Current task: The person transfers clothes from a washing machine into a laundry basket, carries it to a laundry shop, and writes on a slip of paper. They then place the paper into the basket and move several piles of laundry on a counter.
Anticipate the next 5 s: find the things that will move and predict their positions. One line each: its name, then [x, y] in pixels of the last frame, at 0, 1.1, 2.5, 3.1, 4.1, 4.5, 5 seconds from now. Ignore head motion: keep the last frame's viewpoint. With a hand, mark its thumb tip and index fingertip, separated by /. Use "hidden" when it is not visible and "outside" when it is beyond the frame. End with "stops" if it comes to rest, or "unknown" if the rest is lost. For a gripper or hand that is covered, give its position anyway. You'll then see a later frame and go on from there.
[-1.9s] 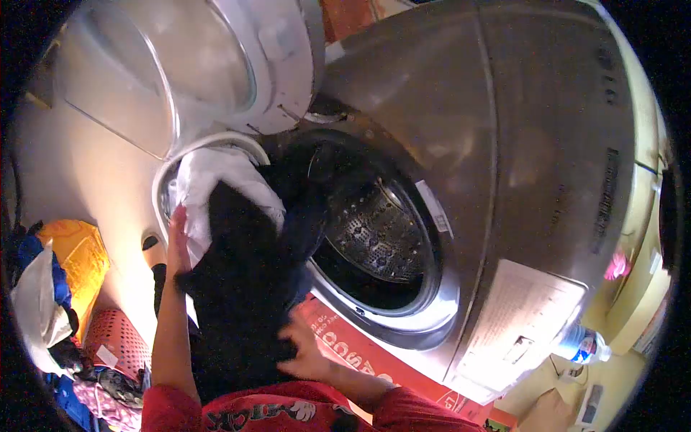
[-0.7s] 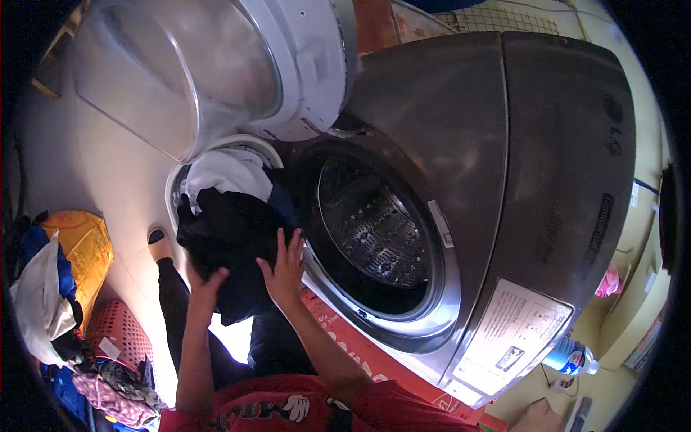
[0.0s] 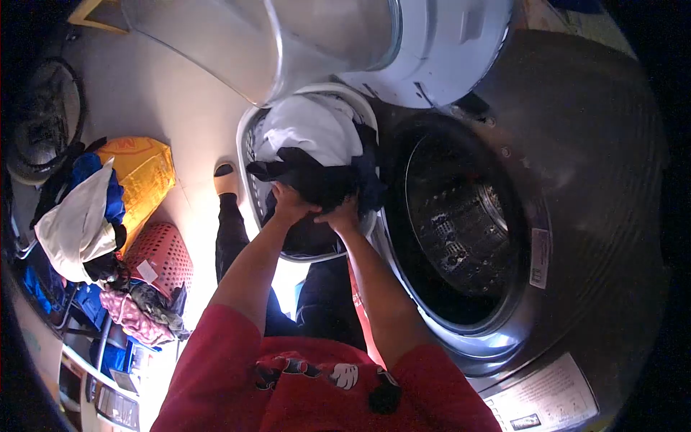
white plastic laundry basket: [309, 173] [306, 180] [247, 259] [224, 320] [229, 368] [237, 364] [243, 360]
black garment: [315, 189] [307, 212] [266, 244] [239, 307] [238, 359] [243, 354] [244, 361]
dark-framed glass door: hidden [110, 236] outside [183, 415] [193, 407] [201, 411] [205, 414]
left hand: [320, 211]/[296, 178] [238, 285]/[227, 260] [250, 396]/[248, 390] [228, 417]/[224, 414] [227, 391]/[218, 387] [225, 391]/[218, 391] [241, 421]/[242, 426]
right hand: [312, 220]/[350, 187] [350, 230]/[347, 224] [268, 268]/[258, 268] [245, 319]/[238, 320] [240, 367]/[237, 363] [245, 367]/[243, 363] [247, 363]/[246, 360]

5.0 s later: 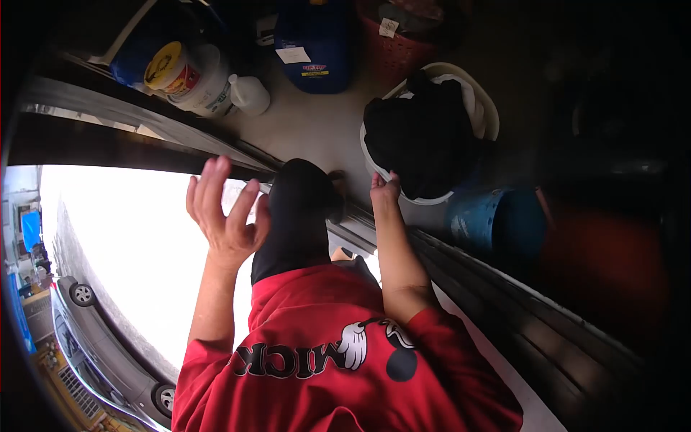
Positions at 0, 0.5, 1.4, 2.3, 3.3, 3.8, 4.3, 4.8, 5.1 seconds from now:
white plastic laundry basket: [430, 134] [428, 132] [367, 191] [339, 258] [278, 275] [283, 271] [276, 269] [266, 264] [278, 268]
black garment: [421, 143] [419, 140] [364, 199] [327, 295] [303, 308] [310, 300] [305, 306] [288, 305] [301, 299]
dark-framed glass door: [151, 135] [118, 124] [202, 43] [177, 73] [177, 73] [177, 73] [179, 99] [164, 82] [197, 79]
left hand: [256, 192]/[251, 180] [125, 120]/[91, 114] [141, 110]/[145, 107] [348, 190]/[348, 178] [211, 239]/[210, 236] [213, 233]/[219, 235] [220, 234]/[217, 235] stops
right hand: [395, 170]/[391, 169] [395, 169]/[390, 168] [342, 242]/[347, 242] [345, 329]/[344, 334] [342, 323]/[348, 317] [348, 315]/[362, 304] [135, 173]/[143, 116] [146, 173]/[157, 143] [188, 212]/[190, 140]

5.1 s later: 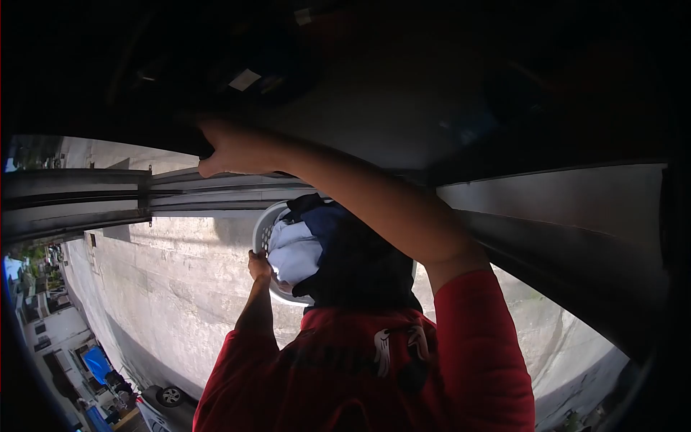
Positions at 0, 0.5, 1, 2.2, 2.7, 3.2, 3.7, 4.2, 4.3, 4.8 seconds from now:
white plastic laundry basket: [329, 255] [334, 252] [333, 251] [335, 252] [320, 252] [319, 252] [259, 299] [233, 357] [232, 364] [222, 380]
black garment: [365, 272] [364, 261] [361, 258] [365, 262] [361, 273] [361, 265] [285, 282] [223, 336] [214, 342] [194, 366]
dark-framed glass door: [178, 124] [307, 78] [358, 78] [397, 88] [337, 73] [337, 73] [337, 73] [337, 73] [337, 73] hidden
left hand: [263, 249]/[258, 253] [263, 249]/[258, 252] [262, 249]/[259, 252] [261, 249]/[262, 251] [254, 238]/[260, 236] [269, 229]/[275, 224] [230, 327]/[235, 320] [240, 390]/[239, 383] [243, 397]/[243, 391] [250, 405]/[248, 402]
right hand: [205, 173]/[190, 124] [474, 134]/[552, 80] [354, 94]/[341, 58] [617, 142]/[617, 106] [428, 236]/[408, 233] [389, 239]/[398, 227] [288, 234]/[303, 214] [199, 308]/[199, 292] [191, 322]/[190, 309] [187, 378]/[185, 373]

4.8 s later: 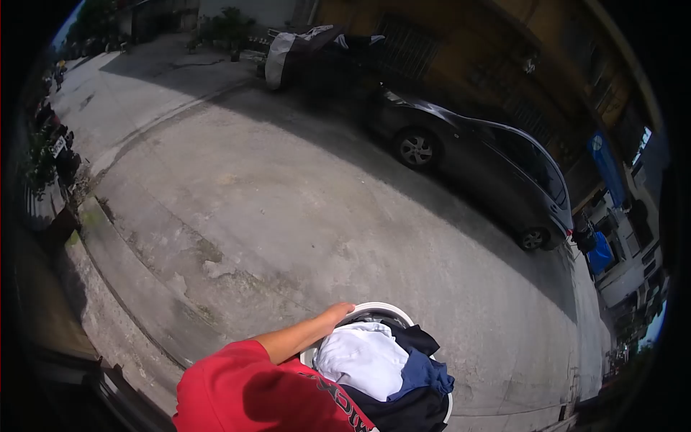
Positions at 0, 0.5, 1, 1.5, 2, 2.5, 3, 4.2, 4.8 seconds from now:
white plastic laundry basket: [376, 369] [405, 288] [464, 278] [500, 269] [530, 280] [543, 270] [551, 266] [571, 266] [575, 262]
black garment: [408, 413] [429, 314] [481, 300] [505, 287] [534, 294] [547, 282] [555, 275] [575, 275] [579, 269]
left hand: [355, 307]/[359, 311] [390, 251]/[392, 254] [440, 243]/[441, 244] [490, 233]/[491, 236] [522, 251]/[522, 253] [537, 245]/[538, 247] [542, 244]/[542, 245] [565, 251]/[564, 251] [571, 249]/[570, 249]
right hand: [449, 381]/[452, 383] [459, 286]/[462, 289] [496, 308]/[495, 314] [515, 304]/[512, 309] [544, 306]/[542, 310] [552, 294]/[551, 298] [562, 282]/[560, 285] [579, 280]/[578, 282] [581, 275]/[581, 277]

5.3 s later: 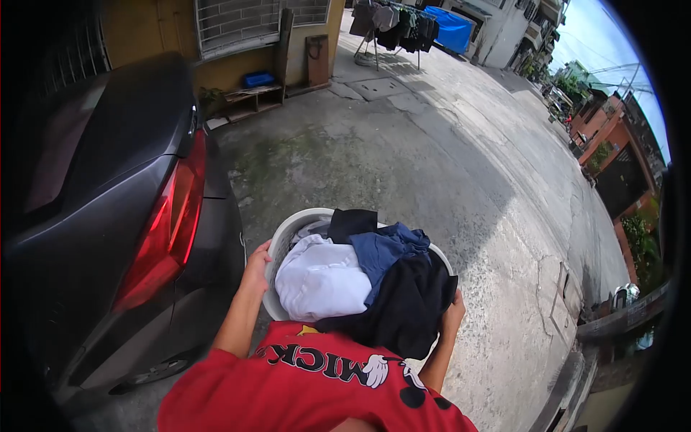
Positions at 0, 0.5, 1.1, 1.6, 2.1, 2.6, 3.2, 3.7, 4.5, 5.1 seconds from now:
white plastic laundry basket: [358, 283] [370, 201] [371, 136] [374, 106] [373, 84] [372, 71] [371, 56] [364, 46] [344, 37] [327, 31]
black garment: [408, 307] [412, 198] [404, 118] [399, 90] [394, 69] [388, 59] [386, 45] [376, 35] [355, 26] [336, 19]
left hand: [270, 259]/[277, 239] [314, 147]/[317, 140] [334, 89]/[332, 88] [346, 65]/[343, 65] [348, 54]/[347, 54] [350, 44]/[349, 44] [353, 35]/[351, 36] [347, 26]/[346, 26] [330, 22]/[328, 23] [316, 18]/[313, 19]
right hand: [448, 292]/[447, 292] [441, 182]/[440, 186] [420, 105]/[420, 108] [412, 82]/[412, 83] [404, 60]/[404, 62] [398, 54]/[399, 56] [393, 38]/[394, 40] [382, 29]/[384, 31] [359, 20]/[360, 22] [339, 14]/[339, 15]

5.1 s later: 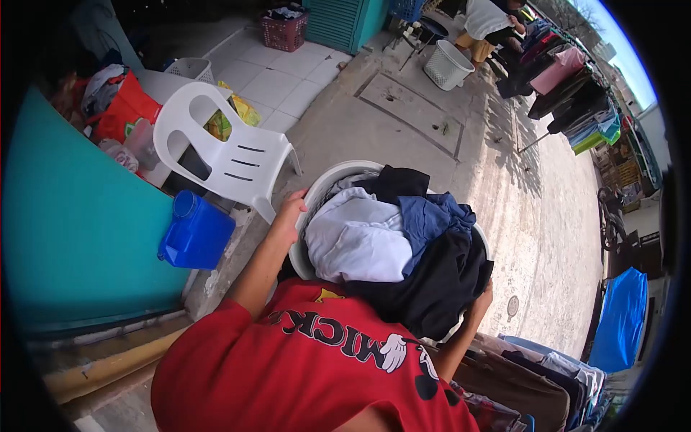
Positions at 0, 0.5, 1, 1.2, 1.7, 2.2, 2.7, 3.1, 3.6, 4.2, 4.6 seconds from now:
white plastic laundry basket: [389, 246] [321, 155] [224, 153] [212, 159] [224, 130] [224, 130] hidden hidden hidden hidden hidden
black garment: [437, 283] [370, 133] [242, 110] [228, 123] [222, 73] [222, 73] hidden hidden hidden hidden hidden
left hand: [303, 212]/[311, 193] [231, 163]/[228, 150] [172, 173]/[170, 168] [160, 173]/[157, 182] [212, 49]/[202, 53] [189, 54]/[182, 59] [267, 26]/[267, 29] [223, 37]/[223, 40] [207, 47]/[209, 50] [180, 14]/[180, 15] [172, 29]/[173, 31]
right hand: [478, 278]/[478, 274] [393, 102]/[394, 100] [254, 69]/[253, 67] [252, 59]/[247, 60] [404, 74]/[404, 78] [305, 48]/[302, 50] [329, 35]/[329, 38] [288, 22]/[289, 26] [249, 5]/[249, 7] outside outside

